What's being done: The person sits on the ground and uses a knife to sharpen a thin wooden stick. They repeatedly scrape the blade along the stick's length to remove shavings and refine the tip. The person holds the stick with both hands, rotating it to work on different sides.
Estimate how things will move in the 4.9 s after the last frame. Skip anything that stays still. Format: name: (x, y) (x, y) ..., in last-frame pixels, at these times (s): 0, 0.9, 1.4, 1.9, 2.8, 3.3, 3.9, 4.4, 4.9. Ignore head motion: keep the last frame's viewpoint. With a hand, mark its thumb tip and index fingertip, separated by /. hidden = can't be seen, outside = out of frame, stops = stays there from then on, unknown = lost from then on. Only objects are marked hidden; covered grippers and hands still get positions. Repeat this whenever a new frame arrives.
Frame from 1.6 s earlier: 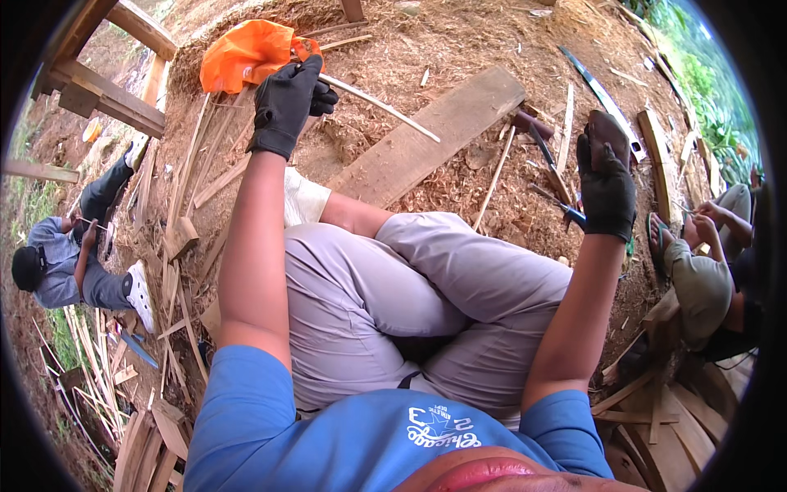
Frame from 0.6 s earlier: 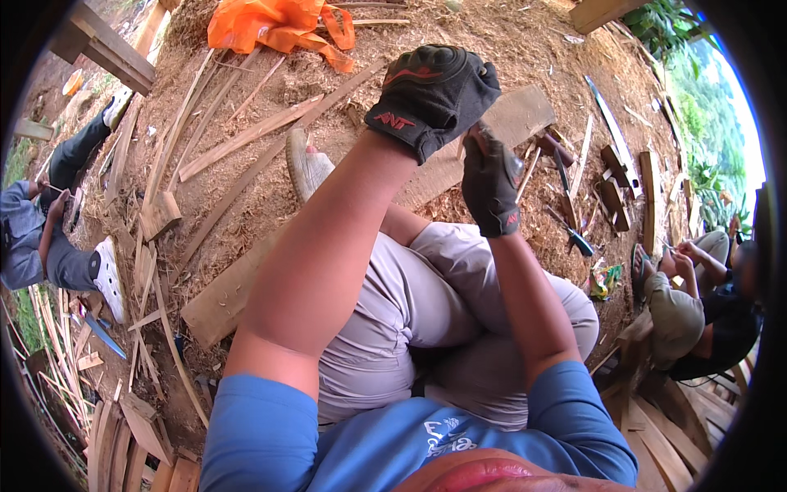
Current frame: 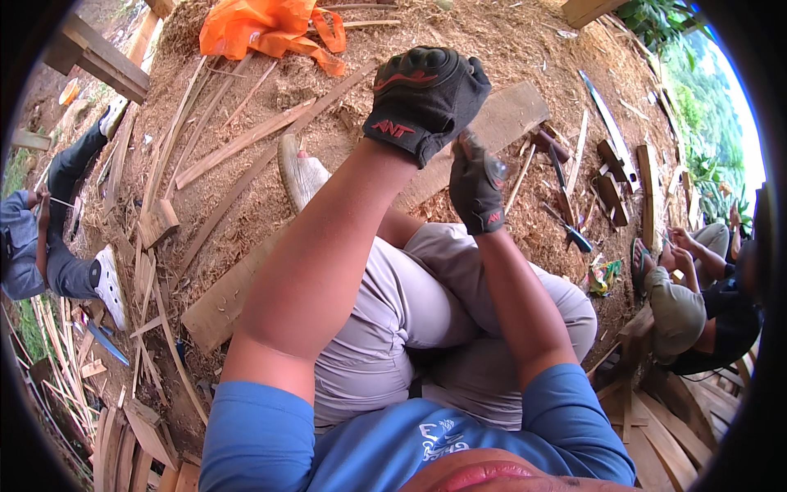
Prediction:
thin wooden stick: (457, 128) (453, 118) (450, 123) (451, 126) (451, 119) (449, 122) (449, 124) (448, 122) (420, 114)
flat brown sanding block: (466, 139) (455, 139) (447, 127) (441, 134) (442, 120) (446, 131) (444, 130) (447, 128) (667, 198)
left hand: (480, 64)/(451, 84) (468, 95)/(433, 97) (459, 96)/(426, 98) (459, 96)/(426, 96) (464, 102)/(433, 101) (458, 93)/(427, 105) (459, 101)/(424, 104) (465, 103)/(426, 98) (392, 61)/(384, 87)
right hand: (461, 152)/(457, 133) (451, 146)/(446, 133) (459, 153)/(446, 121) (450, 158)/(438, 130) (450, 151)/(441, 119) (451, 151)/(446, 122) (451, 157)/(444, 131) (454, 159)/(447, 127) (654, 211)/(663, 190)

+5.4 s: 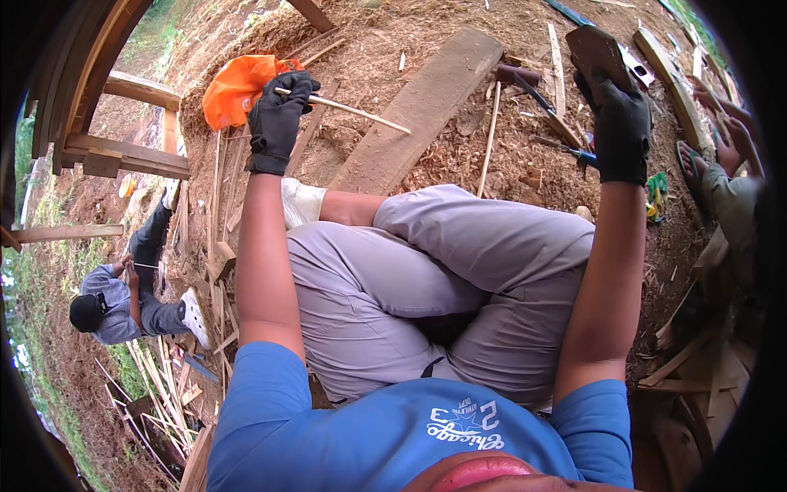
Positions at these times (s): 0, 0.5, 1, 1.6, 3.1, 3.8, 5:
flat brown sanding block: (599, 59) (588, 64) (391, 93) (383, 105) (376, 109) (369, 108) (375, 113)
left hand: (308, 80)/(309, 78) (336, 75)/(318, 97) (354, 73)/(333, 93) (347, 74)/(332, 96) (345, 78)/(331, 100) (338, 87)/(328, 104) (340, 98)/(336, 103)
right hand: (601, 70)/(591, 60) (588, 69)/(585, 60) (401, 112)/(393, 98) (390, 123)/(386, 111) (397, 128)/(376, 101) (393, 133)/(368, 104) (398, 132)/(378, 113)

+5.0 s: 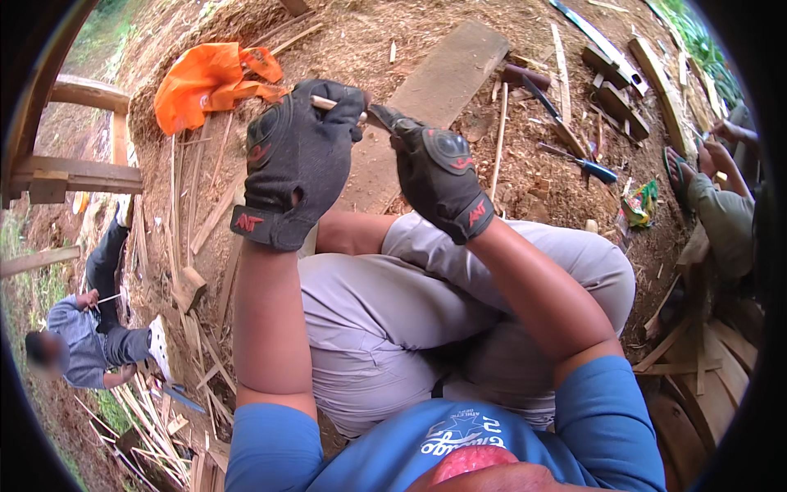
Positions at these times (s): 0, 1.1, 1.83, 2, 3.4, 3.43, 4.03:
thin wooden stick: (363, 117) (367, 121) (336, 114) (334, 111) (355, 103) (355, 103) (362, 102)
flat brown sanding block: (380, 118) (410, 130) (688, 78) (699, 86) (610, 60) (602, 60) (461, 102)
left hand: (350, 102)/(341, 107) (353, 100)/(345, 104) (285, 84)/(291, 89) (286, 82)/(285, 81) (306, 61)/(299, 50) (309, 62)/(303, 49) (347, 53)/(321, 55)
right hand: (409, 142)/(383, 118) (426, 152)/(408, 130) (673, 106)/(676, 72) (682, 117)/(688, 85) (612, 72)/(595, 61) (603, 74)/(590, 65) (467, 109)/(462, 102)

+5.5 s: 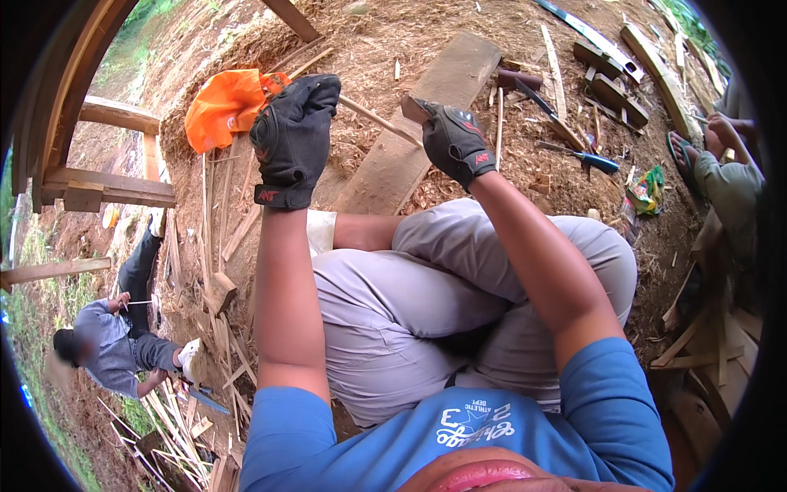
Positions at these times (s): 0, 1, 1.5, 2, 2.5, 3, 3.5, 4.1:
thin wooden stick: (365, 112) (348, 118) (357, 123) (372, 120) (370, 119) (377, 120) (367, 117) (370, 123)
flat brown sanding block: (419, 111) (377, 116) (384, 123) (409, 127) (389, 118) (410, 130) (374, 112) (410, 131)
left hand: (329, 88)/(329, 82) (332, 91)/(332, 123) (329, 87)/(333, 131) (345, 83)/(343, 123) (346, 83)/(345, 124) (348, 85)/(341, 120) (347, 85)/(339, 118) (333, 86)/(333, 125)
right hand: (432, 123)/(426, 116) (399, 139)/(390, 124) (411, 141)/(387, 119) (423, 141)/(399, 120) (415, 142)/(390, 115) (422, 144)/(405, 126) (406, 139)/(376, 107) (418, 143)/(403, 130)

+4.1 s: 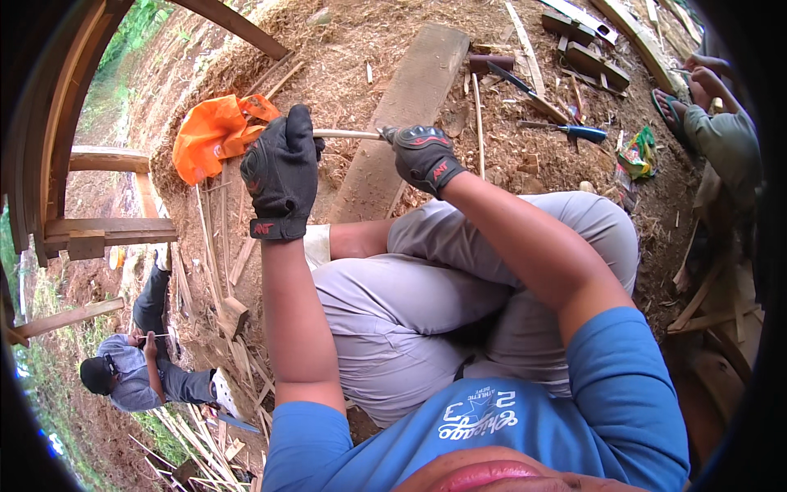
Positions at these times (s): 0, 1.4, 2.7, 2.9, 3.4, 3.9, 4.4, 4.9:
thin wooden stick: (343, 134) (311, 138) (301, 159) (312, 152) (321, 142) (326, 147) (320, 141) (314, 142)
flat brown sanding block: (389, 133) (435, 59) (439, 81) (438, 84) (426, 90) (355, 146) stops
left hand: (300, 105)/(309, 142) (251, 125)/(253, 143) (264, 112)/(279, 120) (271, 110)/(286, 115) (293, 109)/(298, 105) (293, 115)/(311, 129) (290, 111)/(312, 131) (286, 109)/(314, 128)
right hand: (398, 144)/(382, 133) (443, 71)/(442, 70) (447, 88)/(445, 79) (447, 90)/(445, 81) (435, 93)/(432, 88) (382, 157)/(356, 136) (381, 166)/(353, 132) (376, 157)/(352, 132)

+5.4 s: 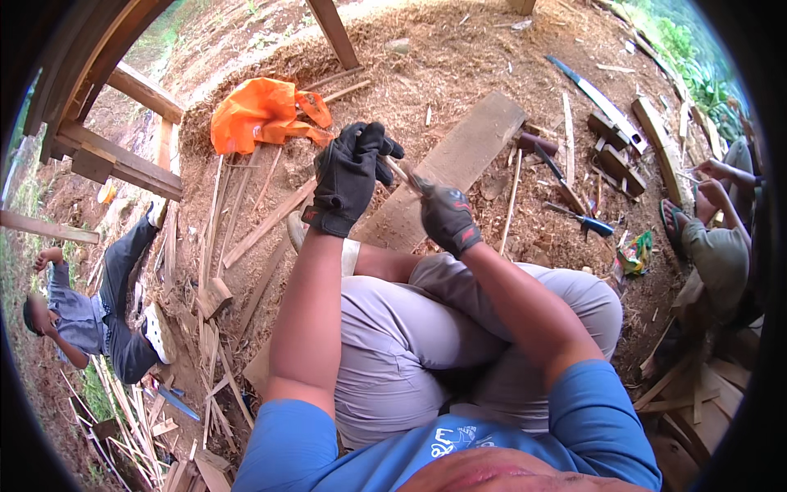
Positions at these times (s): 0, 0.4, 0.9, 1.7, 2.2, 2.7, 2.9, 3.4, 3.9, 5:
thin wooden stick: (395, 167) (380, 142) (405, 335) (447, 473) (452, 456) (462, 445) (450, 446) (459, 430) (457, 423) (487, 179)
flat brown sanding block: (416, 183) (751, 273) (694, 393) (613, 321) (632, 309) (592, 317) (542, 358) (545, 343) (547, 349) (501, 141)
left hand: (384, 126)/(390, 144) (349, 114)/(372, 127) (409, 269)/(456, 282) (481, 460)/(485, 464) (489, 439)/(492, 445) (495, 432)/(506, 429) (484, 422)/(502, 422) (492, 413)/(507, 409) (497, 406)/(506, 400) (486, 183)/(477, 187)
right hand: (435, 185)/(420, 162) (721, 291)/(732, 271) (682, 391)/(689, 382) (599, 362)/(602, 335) (627, 331)/(621, 309) (597, 335)/(584, 312) (579, 365)/(565, 342) (582, 360)/(576, 337) (569, 367)/(565, 347) (518, 154)/(508, 138)

